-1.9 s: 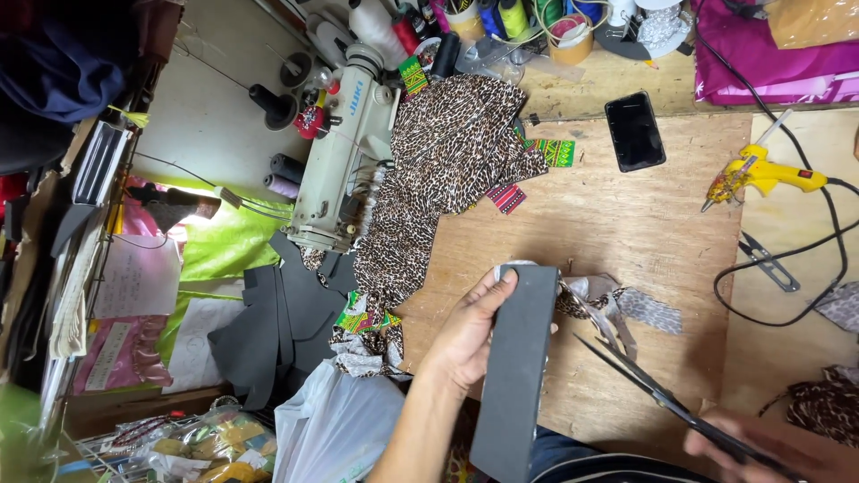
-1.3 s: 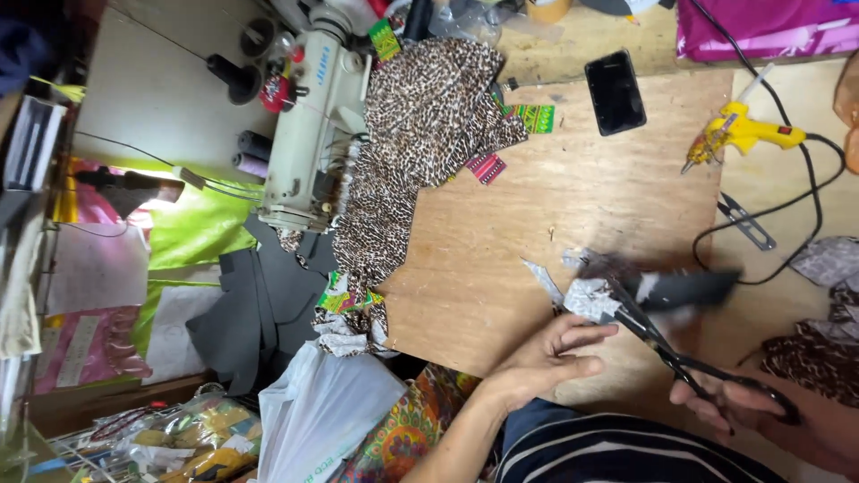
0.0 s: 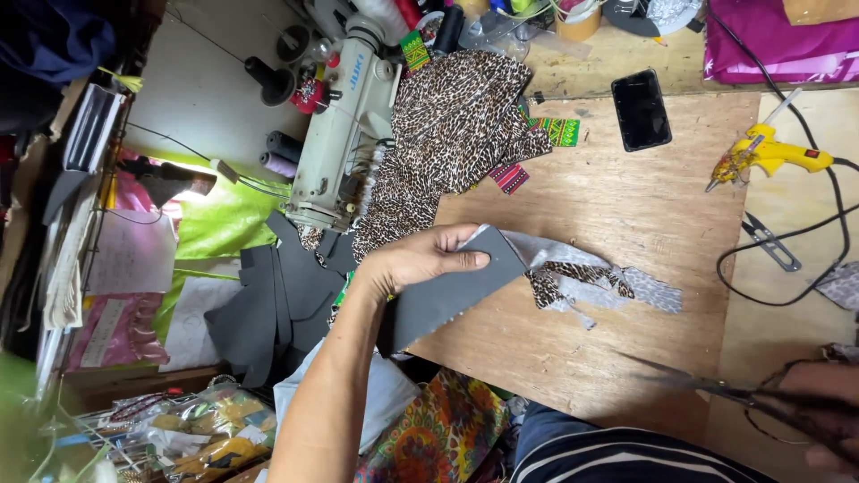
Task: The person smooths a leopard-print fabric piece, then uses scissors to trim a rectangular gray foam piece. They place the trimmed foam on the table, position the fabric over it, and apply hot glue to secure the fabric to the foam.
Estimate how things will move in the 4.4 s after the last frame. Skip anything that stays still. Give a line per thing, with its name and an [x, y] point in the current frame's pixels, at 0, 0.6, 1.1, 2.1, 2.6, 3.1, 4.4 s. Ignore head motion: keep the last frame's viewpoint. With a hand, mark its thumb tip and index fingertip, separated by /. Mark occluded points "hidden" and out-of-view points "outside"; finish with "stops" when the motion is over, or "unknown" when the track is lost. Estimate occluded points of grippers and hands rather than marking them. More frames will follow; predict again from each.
large black-handled scissors: [735, 394] [638, 381] [634, 383] [634, 383] [638, 378] [638, 377] [660, 304]
rectangular gray foam piece: [450, 291] [507, 331] [508, 342] [514, 355] [521, 358] [520, 356] [589, 317]
leopard-print fabric scrap: [564, 272] [577, 281] [586, 289] [580, 290] [589, 293] [587, 289] [618, 284]
left hand: [486, 264]/[496, 256] [536, 307]/[557, 286] [542, 319]/[566, 282] [549, 336]/[573, 281] [562, 344]/[567, 318] [561, 341]/[572, 312] [540, 264]/[531, 247]
right hand: [788, 456]/[754, 438] [679, 437]/[639, 428] [671, 436]/[633, 432] [668, 438]/[643, 439] [675, 436]/[641, 416] [663, 439]/[647, 434] [632, 369]/[635, 346]

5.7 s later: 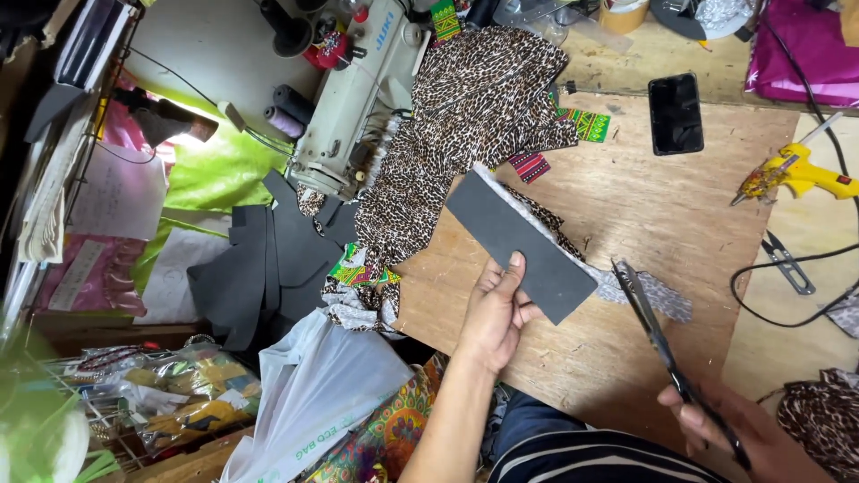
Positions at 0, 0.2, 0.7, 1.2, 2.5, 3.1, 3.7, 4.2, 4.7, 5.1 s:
large black-handled scissors: [670, 365] [659, 367] [650, 376] [652, 378] [656, 375] [655, 368] [658, 368] [657, 370] stops
rectangular gray foam piece: [521, 246] [520, 237] [519, 244] [531, 234] [545, 232] [559, 241] [563, 237] [566, 237] [566, 239] [568, 251]
leopard-print fabric scrap: [540, 219] [542, 218] [542, 217] [557, 218] [561, 193] [575, 196] [579, 198] [586, 193] [582, 198] [586, 209]
left hand: [522, 260]/[525, 252] [524, 251]/[520, 238] [528, 257]/[521, 240] [546, 264]/[540, 240] [565, 273]/[557, 241] [577, 285]/[568, 248] [578, 282]/[574, 247] [581, 283]/[577, 254] [583, 287]/[579, 252] [572, 285]/[565, 246]
right hand: [682, 410]/[661, 402] [672, 415]/[649, 404] [675, 436]/[650, 402] [674, 447]/[645, 420] [675, 446]/[659, 431] [673, 434]/[648, 420] [680, 434]/[655, 420] [675, 435]/[655, 427] [669, 440]/[657, 435] [671, 444]/[665, 441]

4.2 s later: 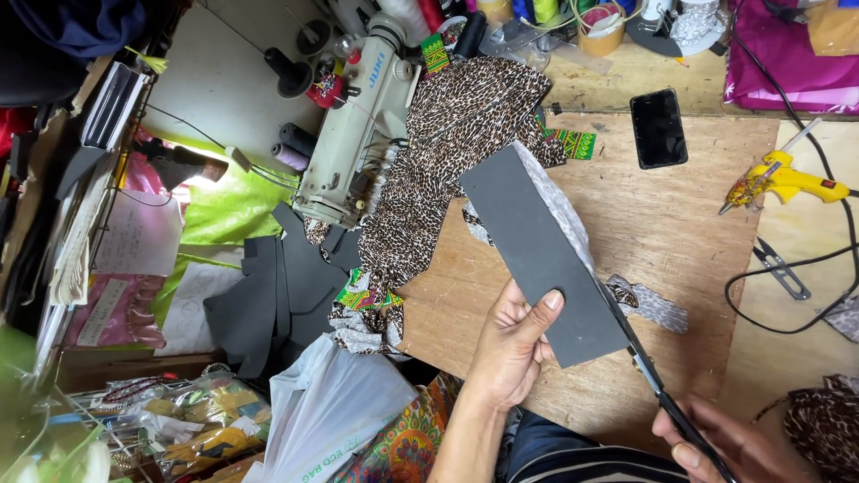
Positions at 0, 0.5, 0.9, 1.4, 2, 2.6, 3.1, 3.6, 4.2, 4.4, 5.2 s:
large black-handled scissors: [652, 380] [654, 382] [654, 386] [651, 390] [655, 391] [653, 396] [654, 397] [661, 393] stops
rectangular gray foam piece: [544, 255] [545, 257] [547, 267] [539, 283] [531, 279] [526, 272] [539, 288] [575, 308] [585, 319] [594, 332] [605, 345]
leopard-print fabric scrap: [560, 212] [557, 216] [561, 228] [540, 238] [537, 229] [543, 236] [544, 239] [559, 232] [538, 227] [501, 226] [508, 232]
left hand: [559, 298]/[557, 270] [562, 302]/[559, 268] [552, 300]/[545, 262] [533, 290]/[529, 258] [529, 286]/[523, 256] [524, 279]/[519, 257] [535, 294]/[529, 264] [567, 314]/[565, 280] [576, 321]/[575, 293] [586, 332]/[587, 305] [580, 326]/[586, 305]
right hand: [673, 445]/[654, 438] [668, 451]/[657, 447] [671, 455]/[666, 452] [683, 463]/[652, 448] [687, 464]/[657, 449] [677, 460]/[660, 455] [688, 466]/[661, 455] [677, 454]/[655, 448] [690, 454]/[667, 414] [678, 445]/[651, 402] [687, 457]/[669, 402]

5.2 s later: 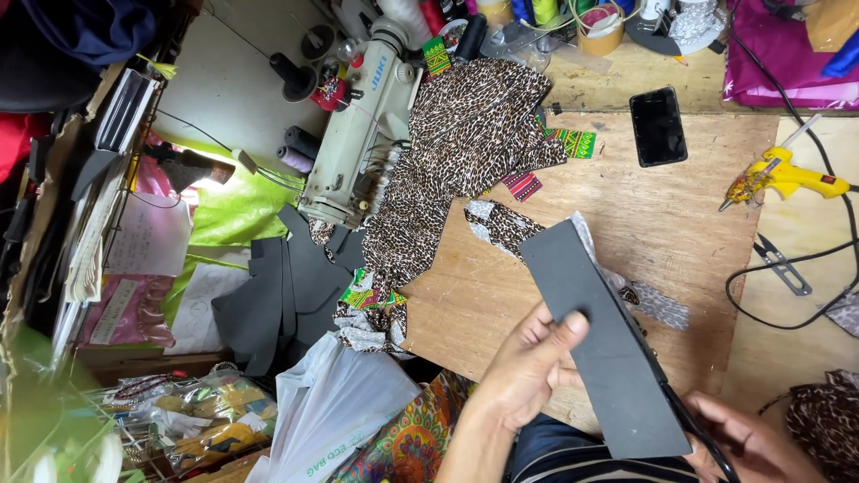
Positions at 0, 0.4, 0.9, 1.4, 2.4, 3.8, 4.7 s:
rectangular gray foam piece: [604, 339] [600, 357] [617, 373] [618, 379] [632, 398] [527, 371] [524, 379]
left hand: [579, 322]/[585, 301] [554, 300]/[555, 272] [585, 323]/[584, 296] [588, 328]/[589, 297] [612, 355]/[617, 329] [550, 352]/[553, 343] [546, 362]/[551, 352]
right hand: [690, 453]/[671, 399] [685, 461]/[679, 401] [694, 426]/[677, 393] [679, 446]/[671, 397] [680, 426]/[655, 381] [682, 458]/[676, 459] [670, 447]/[664, 445]

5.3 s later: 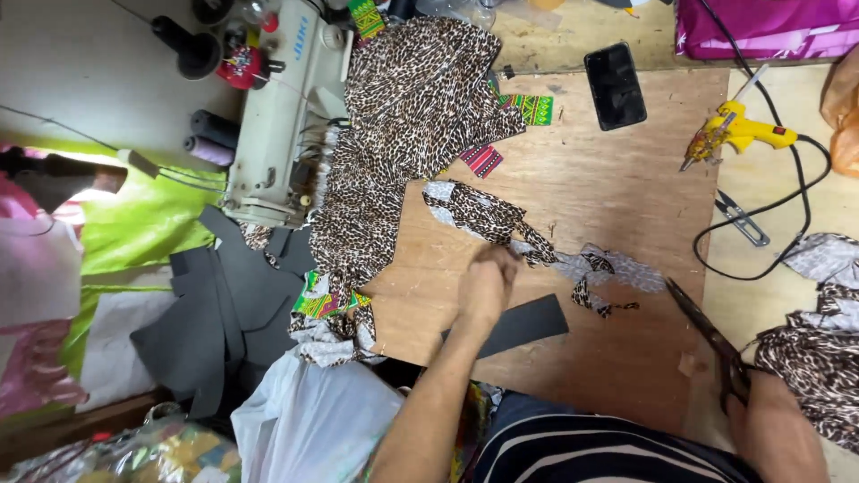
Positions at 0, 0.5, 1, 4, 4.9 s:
large black-handled scissors: [721, 346] [711, 327] stops
leopard-print fabric scrap: [481, 215] [517, 211] [589, 211] stops
left hand: [505, 274]/[514, 277] [535, 221]/[534, 213] [540, 334]/[532, 316] [298, 245]/[274, 228] [341, 327]/[354, 322]
right hand: [726, 400]/[747, 386] [631, 346]/[639, 329] [585, 357]/[579, 344] unknown

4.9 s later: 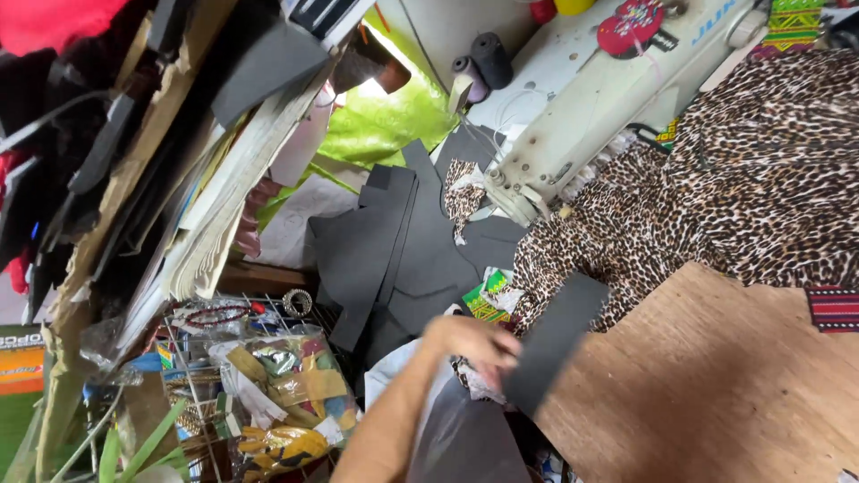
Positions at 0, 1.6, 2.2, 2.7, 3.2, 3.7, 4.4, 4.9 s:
rectangular gray foam piece: outside outside outside outside [791, 463] outside outside outside
rectangular gray foam piece: [553, 343] [498, 344] [754, 433] [755, 444] [797, 461] outside outside outside
left hand: [514, 366]/[523, 362] [457, 350]/[459, 347] [721, 453]/[685, 407] outside/[704, 416] outside/[763, 467] outside outside outside

